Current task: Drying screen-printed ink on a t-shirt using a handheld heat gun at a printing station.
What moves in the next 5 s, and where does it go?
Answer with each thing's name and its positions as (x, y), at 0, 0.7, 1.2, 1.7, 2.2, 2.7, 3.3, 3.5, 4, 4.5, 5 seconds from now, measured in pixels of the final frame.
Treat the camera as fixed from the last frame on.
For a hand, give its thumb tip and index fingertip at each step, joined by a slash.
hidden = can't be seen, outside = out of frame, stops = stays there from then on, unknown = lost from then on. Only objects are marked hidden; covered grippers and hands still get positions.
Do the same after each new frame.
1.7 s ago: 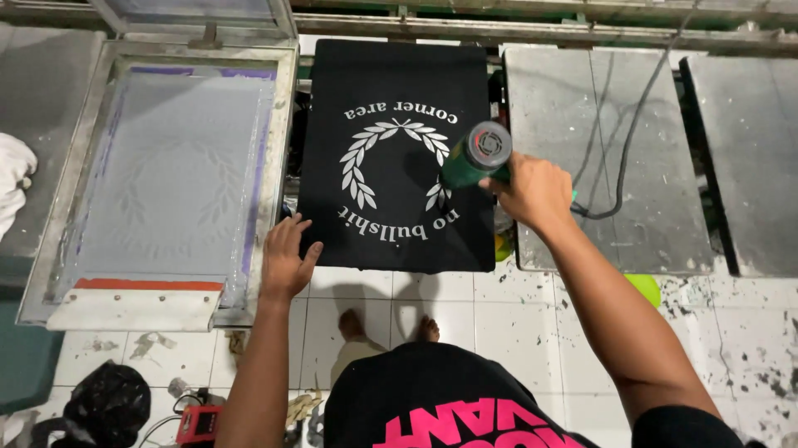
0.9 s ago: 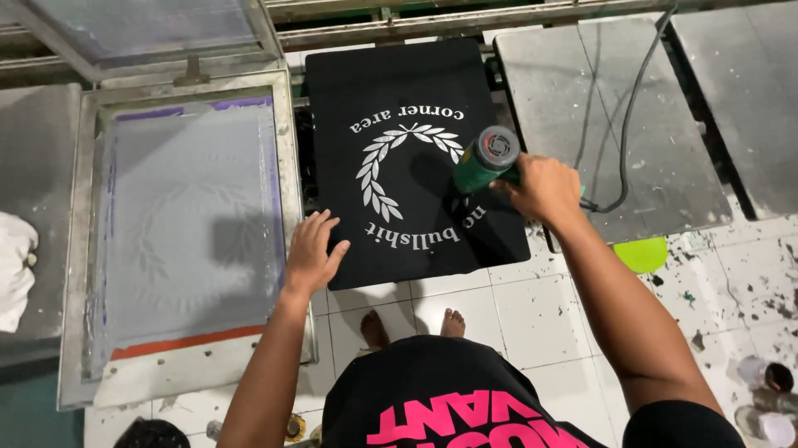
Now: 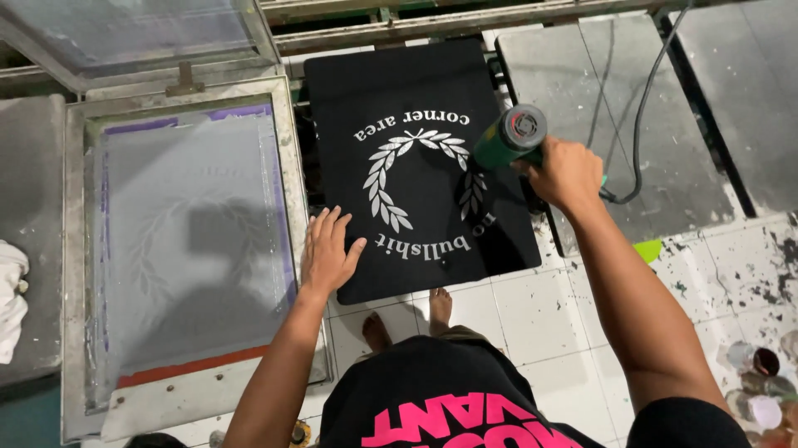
green heat gun: (515, 138) (512, 107) (502, 119) (484, 107) (468, 98) (481, 107) (488, 107) (455, 97) (424, 81) (387, 84) (367, 89)
right hand: (523, 165)/(546, 160) (521, 134)/(541, 126) (516, 142)/(532, 131) (497, 132)/(515, 119) (480, 122)/(498, 108) (492, 129)/(512, 117) (500, 132)/(519, 119) (466, 124)/(485, 106) (436, 107)/(453, 91) (403, 109)/(419, 93) (381, 115)/(397, 96)

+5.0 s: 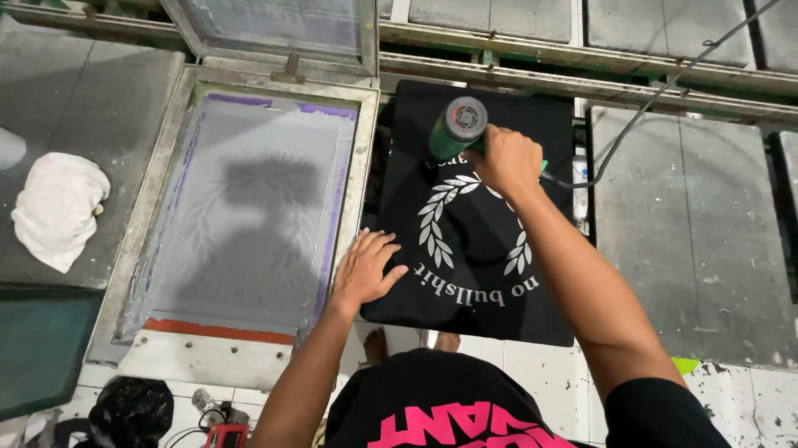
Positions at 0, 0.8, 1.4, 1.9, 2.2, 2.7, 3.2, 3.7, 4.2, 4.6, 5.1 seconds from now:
green heat gun: (460, 128) (570, 136) (609, 154) (605, 139) (587, 136) (555, 126) (508, 131) (450, 166) (458, 177) (500, 174) (559, 177)
right hand: (466, 156)/(486, 143) (569, 163)/(593, 159) (609, 182)/(633, 181) (603, 167)/(627, 168) (588, 160)/(609, 163) (552, 153)/(578, 150) (511, 160)/(532, 147) (469, 186)/(472, 156) (484, 186)/(479, 168) (527, 182)/(521, 165) (584, 191)/(582, 174)

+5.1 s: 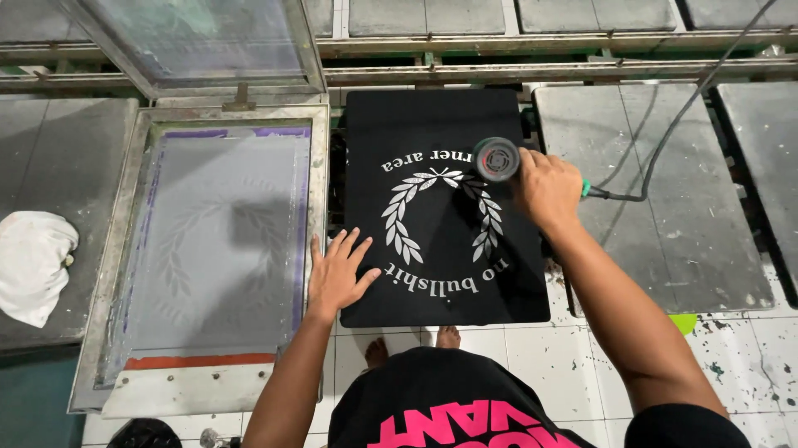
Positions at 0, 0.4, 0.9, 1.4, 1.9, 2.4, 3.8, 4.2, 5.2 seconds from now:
green heat gun: (497, 159) (502, 165) (451, 169) (421, 170) (430, 201) (418, 244) (425, 222) (438, 286) (436, 336)
left hand: (380, 269)/(370, 240) (381, 269)/(371, 241) (381, 272)/(372, 244) (379, 274)/(367, 247) (360, 288)/(349, 268) (364, 309)/(351, 282) (366, 349)/(346, 319) (364, 351)/(347, 322) (370, 399)/(350, 372)
right hand: (522, 168)/(517, 153) (518, 179)/(524, 159) (472, 179)/(471, 157) (440, 186)/(442, 161) (450, 218)/(452, 189) (441, 255)/(440, 230) (444, 244)/(452, 220) (458, 295)/(458, 276) (461, 333)/(453, 320)

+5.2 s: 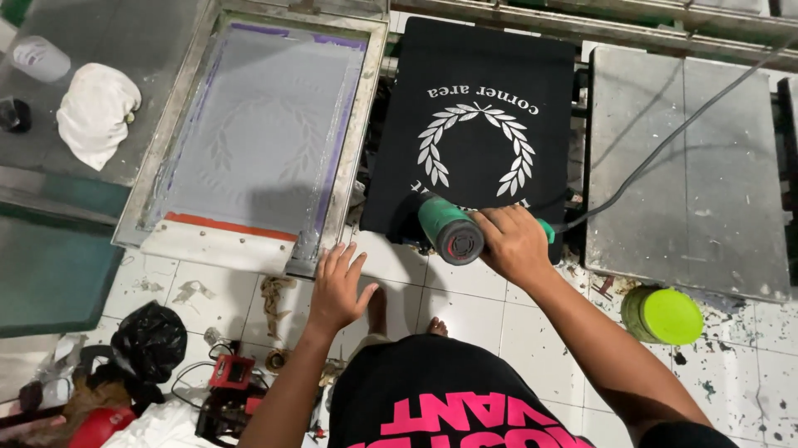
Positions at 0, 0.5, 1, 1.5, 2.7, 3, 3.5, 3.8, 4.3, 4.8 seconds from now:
green heat gun: (453, 230) (465, 224) (510, 260) (550, 273) (564, 267) (570, 269) (582, 270) (576, 272) (576, 257) (528, 276)
left hand: (378, 284)/(364, 257) (383, 296)/(366, 270) (379, 291)/(365, 262) (384, 266)/(377, 235) (396, 259)/(388, 229) stops
right hand: (476, 234)/(473, 216) (487, 229)/(486, 209) (534, 255)/(530, 245) (582, 279)/(575, 264) (596, 278)/(591, 263) (603, 278)/(597, 262) (614, 276)/(610, 268) (606, 275)/(605, 269) (605, 262)/(605, 254) (556, 276)/(553, 268)

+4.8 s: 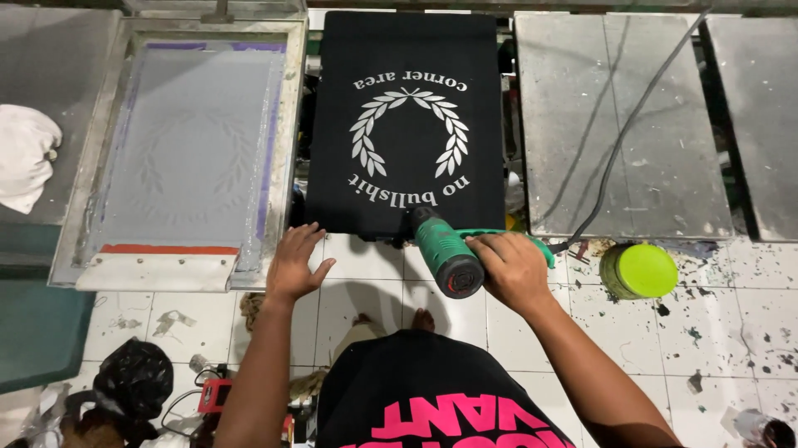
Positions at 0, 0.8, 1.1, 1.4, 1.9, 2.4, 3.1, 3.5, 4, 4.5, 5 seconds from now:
green heat gun: (449, 254) (373, 228) (353, 213) (358, 211) (438, 223) (466, 198) (480, 179) (481, 179) (484, 189) (492, 197) (489, 216)
left hand: (336, 257)/(324, 232) (309, 268)/(300, 238) (291, 256)/(283, 232) (294, 254)/(292, 227) (303, 234)/(301, 205) (312, 217)/(302, 190) (323, 221)/(310, 195) (325, 214)/(315, 191) (321, 220)/(313, 198) (315, 227)/(310, 204) (315, 233)/(313, 207)
right hand: (475, 249)/(471, 243) (395, 216)/(391, 213) (376, 205)/(372, 201) (379, 210)/(380, 199) (466, 226)/(461, 218) (496, 201)/(489, 192) (510, 180)/(503, 168) (507, 181)/(503, 167) (511, 194)/(511, 183) (520, 204)/(518, 198) (513, 222)/(512, 215)

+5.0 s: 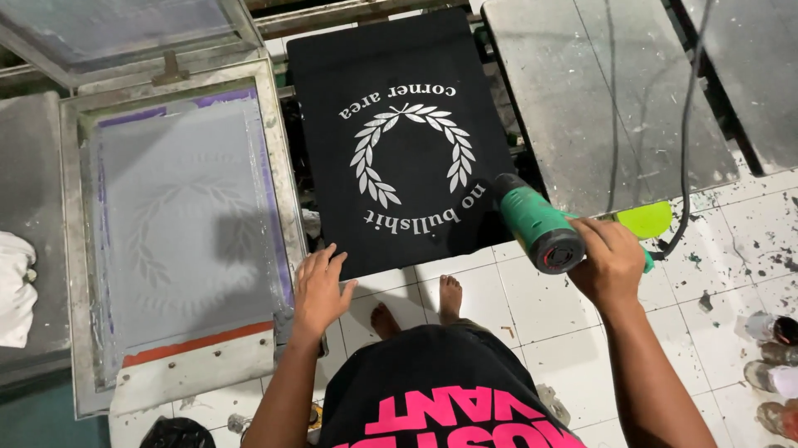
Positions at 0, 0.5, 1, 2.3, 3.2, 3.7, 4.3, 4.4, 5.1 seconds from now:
green heat gun: (542, 229) (545, 194) (534, 151) (480, 110) (504, 123) (516, 160) (508, 186) (496, 199) (470, 172)
left hand: (354, 282)/(343, 255) (359, 277)/(343, 251) (367, 272)/(347, 250) (357, 278)/(347, 251) (358, 285)/(347, 256) (371, 272)/(355, 243) stops
right hand: (570, 230)/(570, 224) (571, 197)/(576, 185) (556, 152)/(563, 143) (498, 125)/(510, 110) (519, 142)/(535, 131) (541, 169)/(543, 149) (539, 184)/(531, 170) (528, 196)/(517, 184) (496, 167)/(492, 164)

